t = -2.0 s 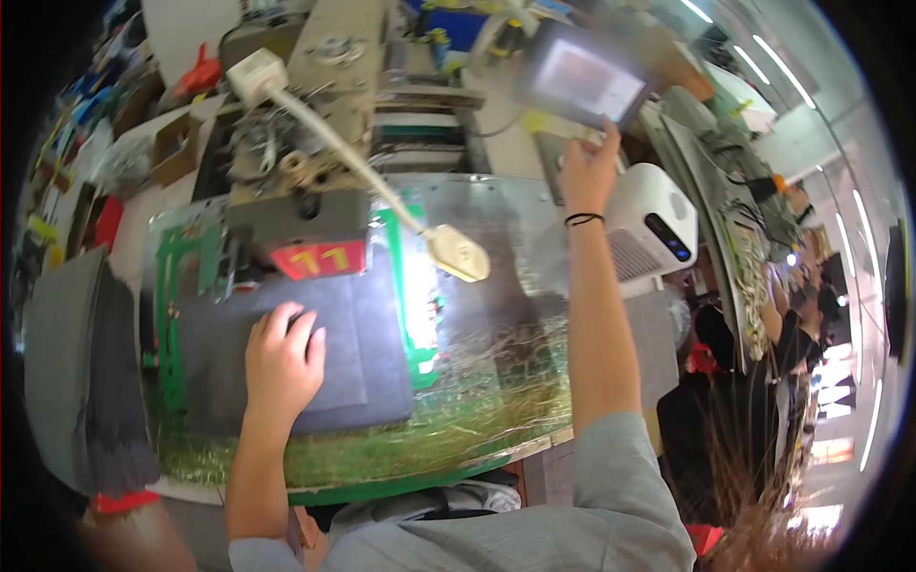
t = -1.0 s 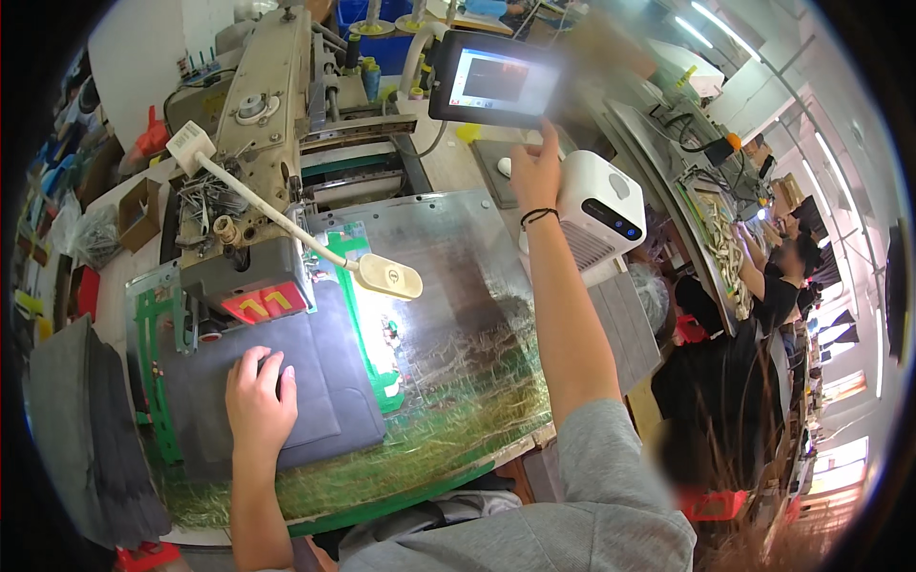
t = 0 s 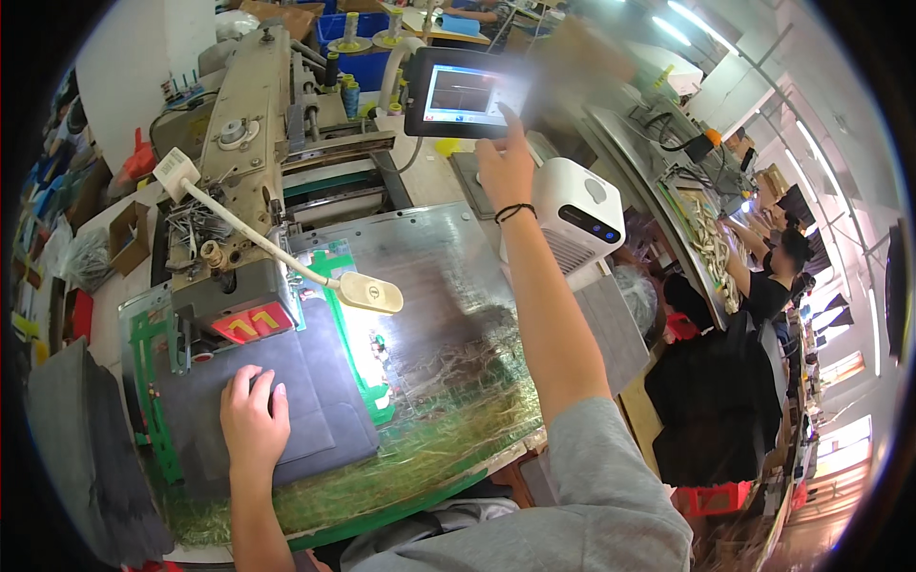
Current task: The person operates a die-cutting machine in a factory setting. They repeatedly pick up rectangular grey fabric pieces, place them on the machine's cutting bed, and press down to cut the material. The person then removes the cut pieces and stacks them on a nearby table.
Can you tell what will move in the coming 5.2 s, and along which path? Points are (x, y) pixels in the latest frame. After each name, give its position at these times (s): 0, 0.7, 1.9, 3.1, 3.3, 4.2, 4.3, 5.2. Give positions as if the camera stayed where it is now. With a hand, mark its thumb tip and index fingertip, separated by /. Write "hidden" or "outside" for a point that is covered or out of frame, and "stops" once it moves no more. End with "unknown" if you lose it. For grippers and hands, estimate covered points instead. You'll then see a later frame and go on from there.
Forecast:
grey fabric sleeve with pocket: (272, 400) (272, 400) (272, 400) (299, 367) (299, 364) (336, 352) (334, 351) (336, 360)
left hand: (277, 390)/(268, 376) (276, 390)/(267, 378) (278, 390)/(270, 376) (292, 371)/(285, 365) (292, 371)/(287, 366) (297, 368)/(293, 365) (296, 367)/(292, 363) (286, 435)/(254, 400)
right hand: (481, 145)/(500, 109) (494, 159)/(513, 131) (434, 172)/(434, 126) (489, 354)/(491, 354) (514, 401)/(514, 397) (521, 406)/(520, 399) stops

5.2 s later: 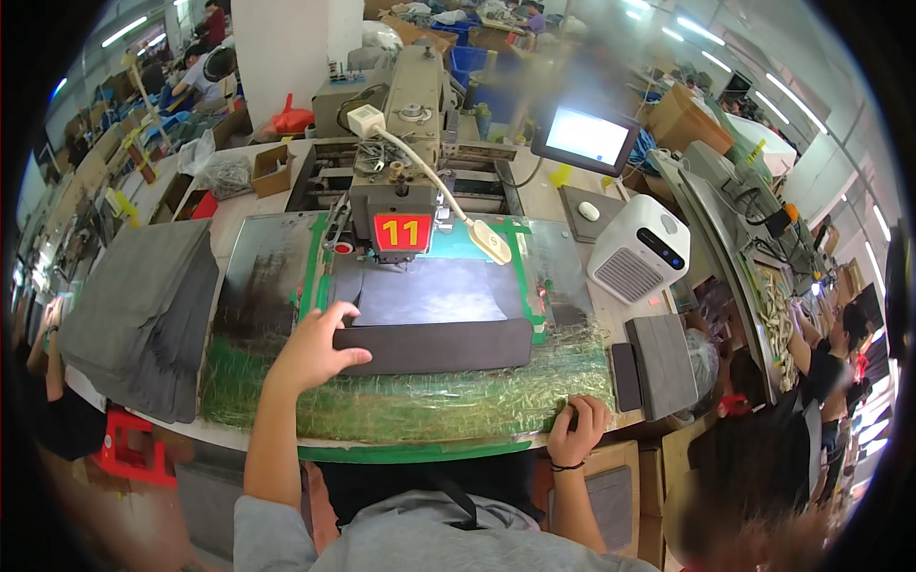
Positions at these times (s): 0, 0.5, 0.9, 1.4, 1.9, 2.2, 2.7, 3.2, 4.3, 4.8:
grey fabric sleeve with pocket: (432, 315) (431, 314) (434, 317) (450, 334) (483, 356) (526, 435) (578, 528) (585, 519) hidden (573, 502)
large grey fabric panel: (129, 293) (129, 293) (129, 293) (129, 293) (129, 293) hidden hidden hidden (135, 277) (243, 387)
left hand: (369, 353)/(354, 317) (357, 373)/(347, 361) (347, 368)/(339, 374) (369, 393)/(359, 385) (370, 430)/(370, 415) (429, 547)/(438, 514) (442, 516)/(446, 509) (453, 512)/(455, 505) (111, 335)/(109, 321) (304, 474)/(292, 475)
right hand: (572, 410)/(574, 401) (567, 410)/(570, 401) (565, 407)/(569, 400) (581, 414)/(587, 403) (582, 412)/(546, 413) (572, 497)/(568, 472) (563, 571)/outside (560, 532)/(586, 528) (538, 489)/(534, 477) (456, 477)/(427, 457)

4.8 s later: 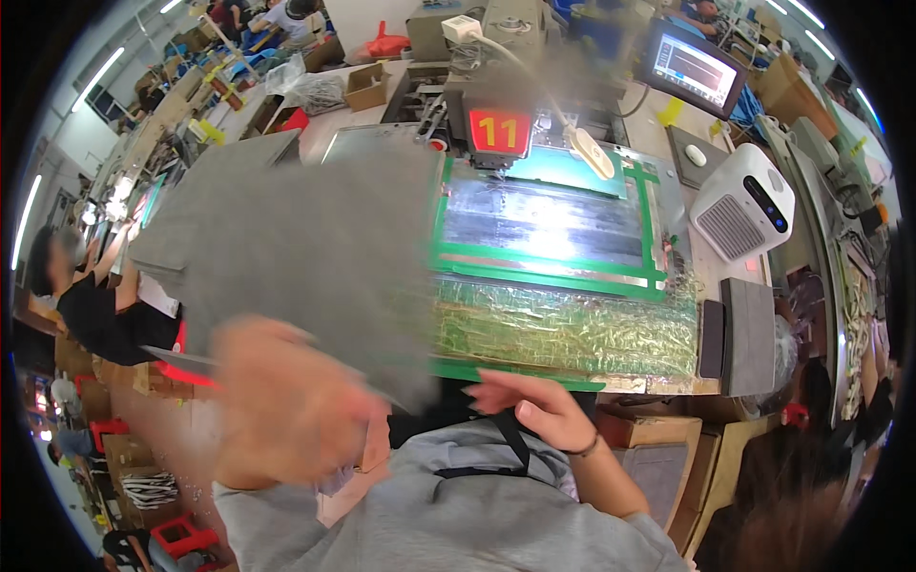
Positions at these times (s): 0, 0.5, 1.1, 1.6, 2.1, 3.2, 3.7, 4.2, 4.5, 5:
large grey fabric panel: (308, 265) (546, 304) (553, 260) (549, 254) (546, 260) (542, 267) stops
small grey fabric pocket panel: (751, 336) (751, 336) (751, 336) (751, 336) (751, 336) (755, 332) (751, 342) (553, 245) stops
left hand: (353, 362)/(339, 360) (455, 286)/(444, 245) (474, 247)/(462, 219) (476, 237)/(462, 212) (469, 235)/(453, 211) (469, 232)/(475, 213) (484, 237)/(489, 215) (485, 252)/(507, 230) (476, 242)/(498, 218) (473, 242)/(497, 214)
right hand: (520, 404)/(495, 377) (625, 369)/(637, 332) (646, 306)/(663, 268) (647, 286)/(664, 254) (633, 274)/(645, 251) (740, 351)/(744, 342) (757, 375)/(763, 346) (600, 311)/(584, 287) (636, 304)/(616, 270) (635, 307)/(614, 269)

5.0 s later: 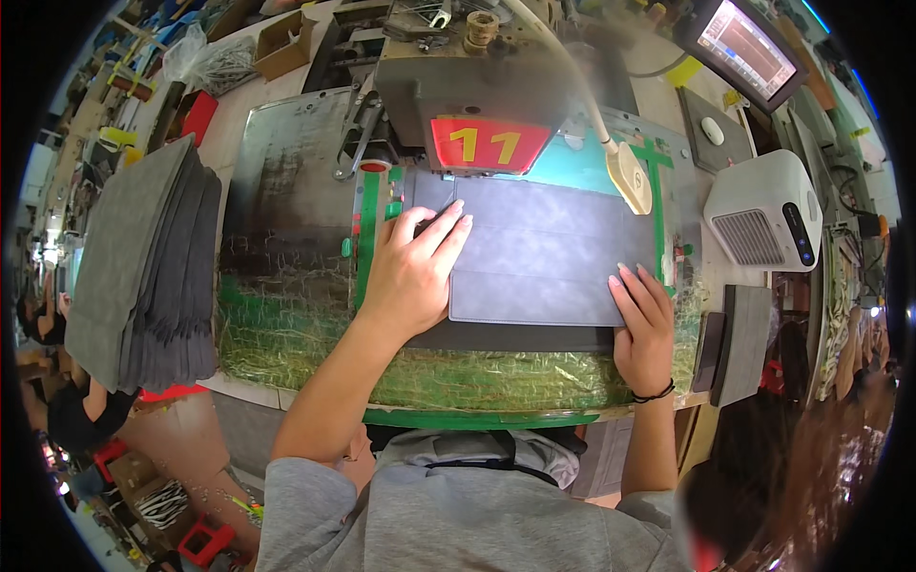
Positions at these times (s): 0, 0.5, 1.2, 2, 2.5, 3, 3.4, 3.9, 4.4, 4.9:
large grey fabric panel: (518, 265) (518, 265) (518, 265) (526, 268) (531, 267) (493, 268) (467, 269) (430, 268) (398, 269) (389, 268)
small grey fabric pocket panel: (547, 253) (560, 259) (564, 259) (549, 255) (549, 254) (509, 252) (484, 250) (446, 248) (411, 249) (395, 249)
left hand: (438, 256)/(468, 217) (431, 256)/(462, 215) (440, 260)/(461, 217) (431, 267)/(466, 217) (436, 267)/(467, 220) (393, 264)/(432, 219) (372, 261)/(399, 218) (341, 261)/(364, 217) (314, 260)/(329, 217) (306, 261)/(321, 215)
right hand: (635, 324)/(615, 282) (630, 269)/(609, 239) (628, 266)/(610, 235) (633, 265)/(610, 232) (625, 263)/(611, 233) (597, 262)/(583, 231) (574, 266)/(557, 228) (541, 264)/(523, 226) (504, 263)/(487, 221) (497, 259)/(474, 221)

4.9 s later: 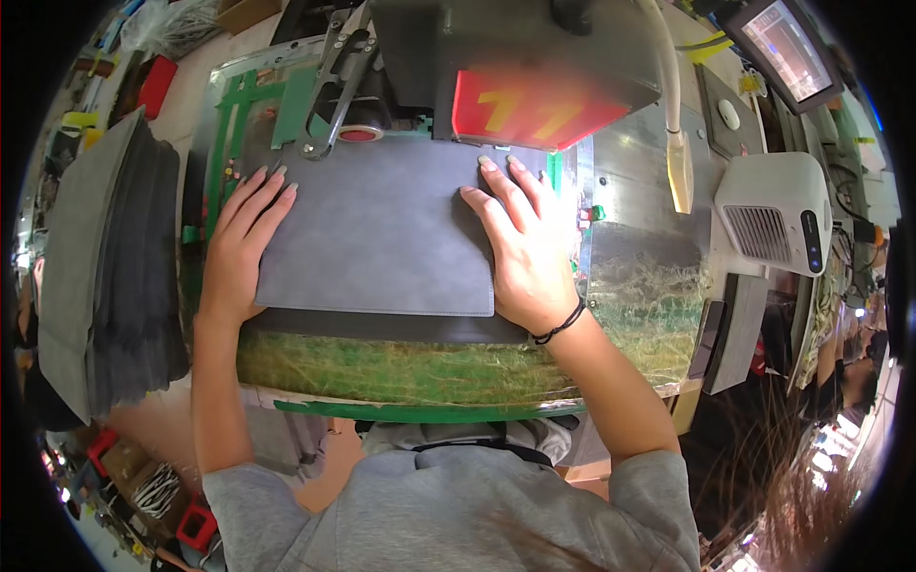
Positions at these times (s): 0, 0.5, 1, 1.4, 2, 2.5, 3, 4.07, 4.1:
large grey fabric panel: (369, 243) (411, 241) (448, 243) (477, 241) (520, 241) (543, 242) (520, 238) (527, 358) (524, 362)
small grey fabric pocket panel: (379, 230) (421, 229) (459, 230) (490, 230) (533, 230) (558, 232) (537, 227) (545, 348) (541, 353)
left hand: (275, 241)/(290, 187) (300, 232)/(325, 184) (341, 235)/(365, 185) (371, 246)/(399, 186) (411, 246)/(456, 189) (440, 244)/(483, 190) (414, 242)/(452, 187) (418, 486)/(433, 449) (427, 479)/(439, 445)
right hand: (495, 236)/(471, 192) (538, 239)/(512, 194) (568, 241)/(551, 200) (600, 240)/(578, 204) (634, 244)/(617, 211) (650, 247)/(635, 213) (629, 242)/(615, 211) (605, 423)/(633, 368) (600, 428)/(632, 372)

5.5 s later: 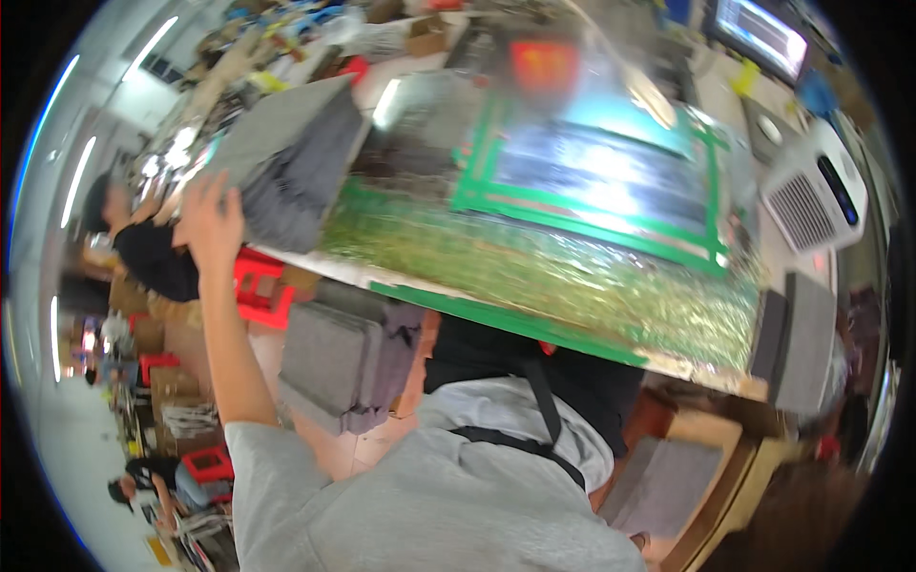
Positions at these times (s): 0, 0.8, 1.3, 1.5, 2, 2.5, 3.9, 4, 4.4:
large grey fabric panel: (272, 136) (449, 252) (603, 234) (605, 215) (602, 206) (599, 209) (576, 169) stops
small grey fabric pocket panel: (806, 343) (806, 343) (806, 343) (806, 343) (806, 343) (806, 343) (616, 237) (609, 219) (615, 218)
left hand: (233, 193)/(229, 177) (515, 322)/(496, 321) (547, 233)/(555, 195) (553, 217)/(559, 176) (559, 202)/(559, 167) (550, 202)/(551, 167) (541, 209)/(563, 183) (530, 201)/(555, 179) (521, 196)/(552, 168)
right hand: (649, 520)/(653, 520) (586, 369)/(568, 322) (679, 310)/(693, 275) (688, 281)/(694, 253) (702, 256)/(719, 231) (687, 253)/(703, 226) (642, 281)/(624, 250) (657, 269)/(639, 234) (684, 277)/(665, 232)

